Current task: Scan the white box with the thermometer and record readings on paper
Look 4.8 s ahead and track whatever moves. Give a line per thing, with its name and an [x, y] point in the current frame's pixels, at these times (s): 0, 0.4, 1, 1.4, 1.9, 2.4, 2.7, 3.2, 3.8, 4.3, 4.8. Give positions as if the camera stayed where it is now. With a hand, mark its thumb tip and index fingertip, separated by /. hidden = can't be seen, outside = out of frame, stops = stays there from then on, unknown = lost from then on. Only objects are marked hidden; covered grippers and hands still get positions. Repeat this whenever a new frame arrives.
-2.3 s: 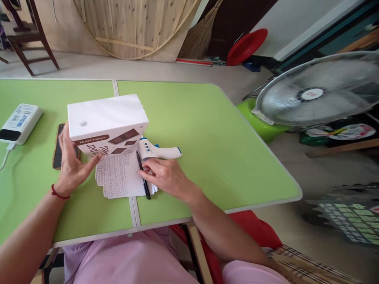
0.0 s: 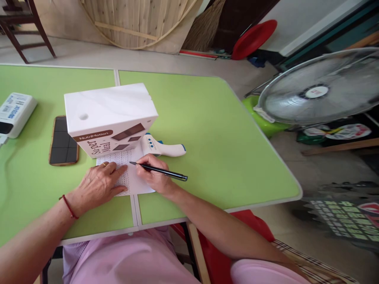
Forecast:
white NutriMotion box: [110, 120] [110, 120] [110, 120] [110, 120] [110, 120] [110, 120] [110, 120] [110, 120] [107, 120] [116, 137] [117, 136]
black pen: [159, 170] [159, 171] [159, 171] [163, 169] [163, 169] [162, 169] [161, 169] [153, 181] [150, 183] stops
white and blue infrared thermometer: [163, 148] [163, 148] [163, 148] [163, 148] [163, 148] [163, 148] [163, 148] [163, 148] [163, 148] [160, 147] [152, 189]
left hand: [122, 186]/[124, 169] [122, 186]/[124, 169] [122, 186]/[123, 168] [123, 185]/[124, 169] [122, 185]/[123, 168] [122, 185]/[123, 168] [122, 185]/[123, 169] [104, 166]/[98, 168] [105, 147]/[95, 141] [106, 153]/[96, 136] [113, 158]/[102, 137]
right hand: [137, 165]/[138, 168] [137, 166]/[138, 169] [138, 165]/[139, 168] [139, 165]/[141, 167] [139, 165]/[141, 168] [138, 165]/[140, 167] [138, 165]/[140, 167] [145, 165]/[135, 167] [151, 160]/[145, 157] [159, 154]/[157, 139] [138, 202]/[138, 195]

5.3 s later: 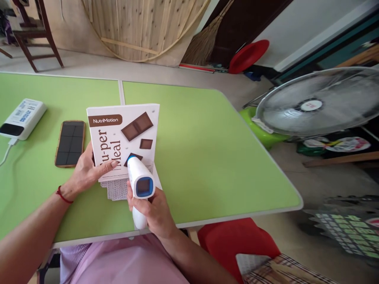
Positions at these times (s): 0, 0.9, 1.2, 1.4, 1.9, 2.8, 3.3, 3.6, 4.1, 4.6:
white NutriMotion box: [123, 141] [123, 141] [123, 141] [122, 141] [111, 125] [121, 124] [121, 124] [121, 124] [119, 123] [124, 124]
black pen: [153, 185] [153, 185] [153, 185] [153, 185] [153, 185] [153, 185] [71, 211] [130, 220] [142, 191] [142, 194]
white and blue infrared thermometer: [140, 188] [140, 188] [141, 188] [140, 188] [160, 171] [169, 155] stops
left hand: [117, 162]/[110, 148] [118, 162]/[111, 148] [118, 162]/[111, 148] [117, 163]/[108, 145] [113, 155]/[92, 131] [100, 148]/[85, 122] [75, 133]/[71, 121] [88, 144]/[78, 132] [108, 158]/[98, 139] [104, 149]/[93, 130]
right hand: [128, 199]/[130, 196] [127, 198]/[130, 197] [127, 198]/[129, 196] [127, 200]/[128, 195] [159, 185]/[156, 166] [148, 165]/[137, 165] [76, 189]/[81, 192] [112, 203]/[112, 205] [126, 192]/[122, 185] [132, 196]/[127, 194]

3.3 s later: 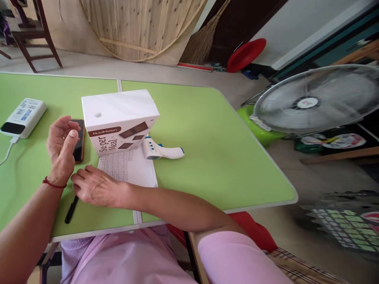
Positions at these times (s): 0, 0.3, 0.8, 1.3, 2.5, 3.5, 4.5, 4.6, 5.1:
black pen: [73, 206] [129, 211] [140, 186] [140, 189] [164, 169] [168, 170] stops
left hand: [76, 131]/[71, 119] [88, 142]/[78, 131] [108, 156]/[98, 137] [104, 147]/[93, 128] [128, 183]/[133, 179] stops
right hand: [78, 186]/[82, 190] [112, 197]/[113, 199] [126, 188]/[122, 181] [131, 192]/[127, 191] [141, 164]/[143, 168] [143, 165]/[145, 169] [145, 165]/[147, 169] stops

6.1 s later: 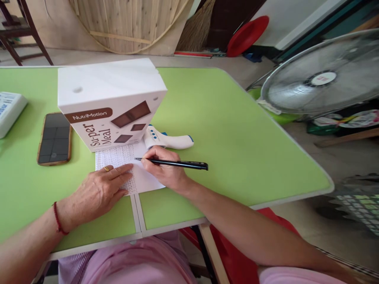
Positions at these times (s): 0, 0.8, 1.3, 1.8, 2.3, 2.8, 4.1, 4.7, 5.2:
white NutriMotion box: [111, 104] [110, 120] [109, 128] [113, 128] [113, 127] [115, 128] [111, 127] [106, 120] [107, 115]
black pen: [172, 163] [147, 175] [151, 176] [151, 176] [151, 176] [151, 176] [151, 176] [151, 176] [153, 172]
white and blue infrared thermometer: [168, 140] [168, 140] [158, 139] [194, 133] [138, 182] [140, 183] [177, 164] [164, 138] [166, 138]
right hand: [143, 159]/[147, 164] [142, 178]/[140, 173] [159, 151]/[152, 146] [171, 148]/[168, 138] [130, 188]/[129, 182] [132, 189]/[133, 191] [174, 173]/[177, 177] [166, 142]/[157, 134] [147, 160]/[141, 153]

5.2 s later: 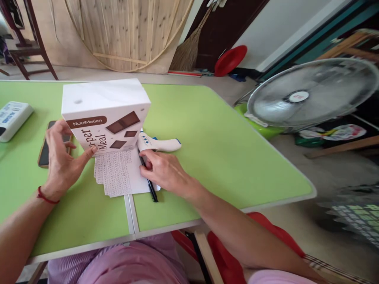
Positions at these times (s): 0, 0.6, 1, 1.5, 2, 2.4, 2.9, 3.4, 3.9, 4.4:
black pen: [148, 177] [176, 165] [167, 161] [163, 165] [163, 166] [164, 165] [163, 164] [164, 164] stops
right hand: [143, 165]/[137, 159] [145, 166]/[139, 165] [138, 165]/[140, 163] [136, 165]/[138, 169] [136, 166]/[138, 169] [137, 165]/[140, 168] [137, 165]/[139, 168] [138, 164]/[141, 167] [141, 162]/[143, 166] [142, 163]/[144, 167]

